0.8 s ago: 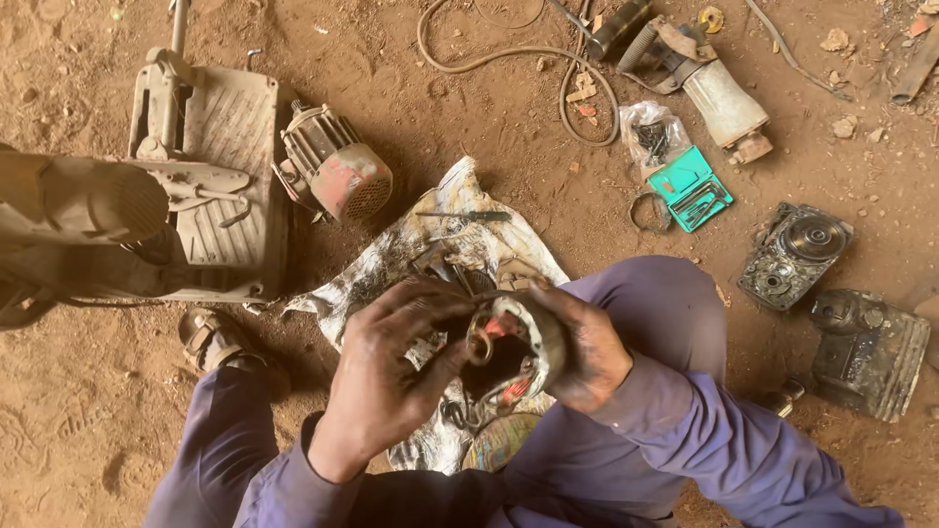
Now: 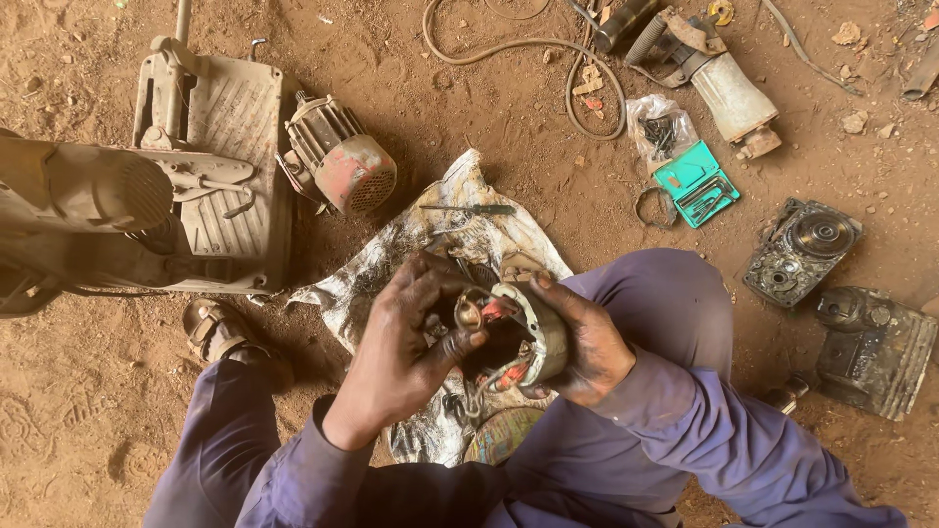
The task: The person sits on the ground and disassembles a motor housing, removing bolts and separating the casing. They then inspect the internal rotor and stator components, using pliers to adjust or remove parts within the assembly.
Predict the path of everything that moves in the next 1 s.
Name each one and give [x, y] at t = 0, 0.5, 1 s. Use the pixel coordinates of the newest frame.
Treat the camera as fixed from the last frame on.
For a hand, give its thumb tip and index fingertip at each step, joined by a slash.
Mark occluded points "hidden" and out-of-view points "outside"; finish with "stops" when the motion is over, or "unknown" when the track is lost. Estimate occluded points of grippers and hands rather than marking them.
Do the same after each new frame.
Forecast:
cylindrical motor stator with red windings: [516, 339] [511, 359] [509, 345]
left hand: [480, 339]/[474, 291] [495, 356]/[475, 295] [487, 359]/[472, 296]
right hand: [540, 280]/[500, 285] [534, 300]/[490, 312] [536, 289]/[487, 298]

